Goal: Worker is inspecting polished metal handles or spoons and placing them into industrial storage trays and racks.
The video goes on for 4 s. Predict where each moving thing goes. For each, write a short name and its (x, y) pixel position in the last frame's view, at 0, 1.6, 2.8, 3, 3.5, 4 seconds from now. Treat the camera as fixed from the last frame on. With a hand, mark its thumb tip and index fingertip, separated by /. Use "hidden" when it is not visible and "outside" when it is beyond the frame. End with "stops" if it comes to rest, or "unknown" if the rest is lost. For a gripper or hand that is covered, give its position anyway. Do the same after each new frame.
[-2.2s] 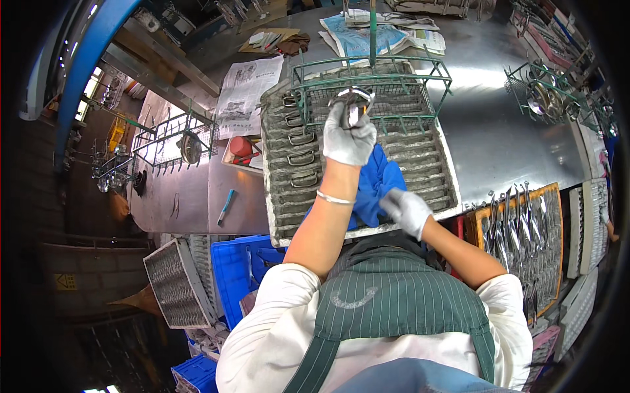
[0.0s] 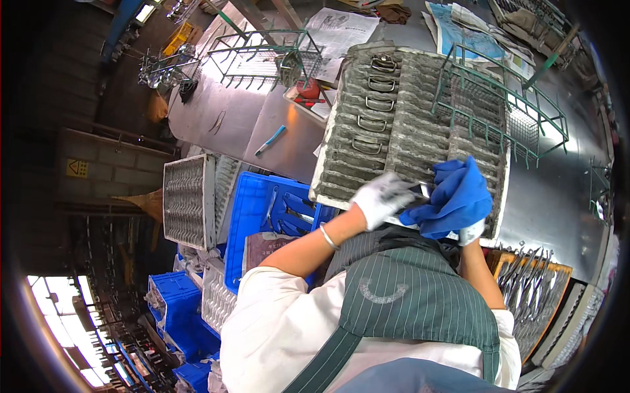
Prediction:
blue cloth: (455, 199) (475, 202) (476, 199) (479, 201) (468, 202) (478, 199)
chrome handle piece: (417, 190) (358, 166) stops
chrome handle piece: (289, 69) (289, 98) (452, 171) (450, 173) (441, 191) (356, 186)
left hand: (407, 201)/(409, 190) (287, 113)/(291, 112) (424, 153)/(435, 165) (422, 157)/(432, 173) (431, 200)/(434, 197) (349, 187)/(348, 176)
right hand: (446, 197)/(454, 176) (458, 216)/(461, 211) (460, 188)/(466, 173) (468, 190)/(473, 179) (455, 195)/(463, 174) (504, 192)/(518, 176)

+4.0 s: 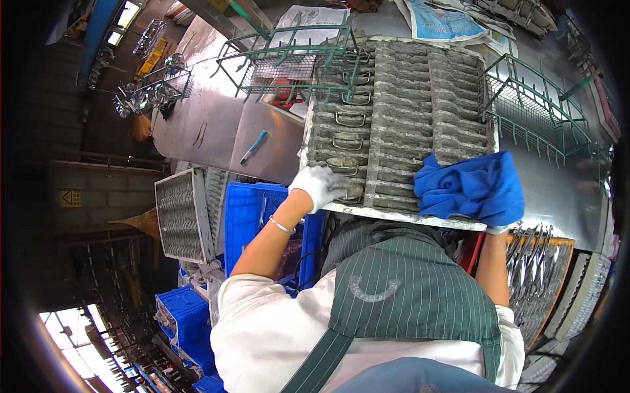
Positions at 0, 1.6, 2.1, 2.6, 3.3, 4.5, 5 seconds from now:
blue cloth: (471, 189) (495, 195) (492, 194) (492, 194) (486, 201) stops
left hand: (338, 189)/(336, 178) (327, 160)/(316, 160) (325, 163)/(313, 155) (317, 163)/(308, 147) (311, 167)/(318, 165) (308, 164)/(313, 160) (311, 170)/(312, 156)
right hand: (498, 179)/(512, 160) (495, 181)/(496, 174) (496, 178)/(494, 184) (490, 178)/(487, 178) (485, 187)/(485, 188) stops

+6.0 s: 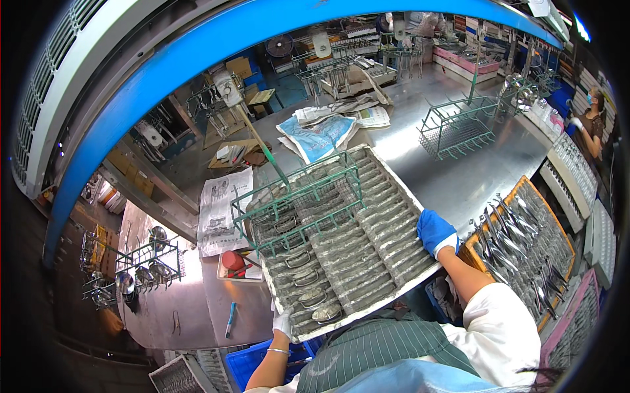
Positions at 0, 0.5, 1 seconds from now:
left hand: (290, 309)/(284, 300) (291, 309)/(286, 301) (288, 288)/(285, 284)

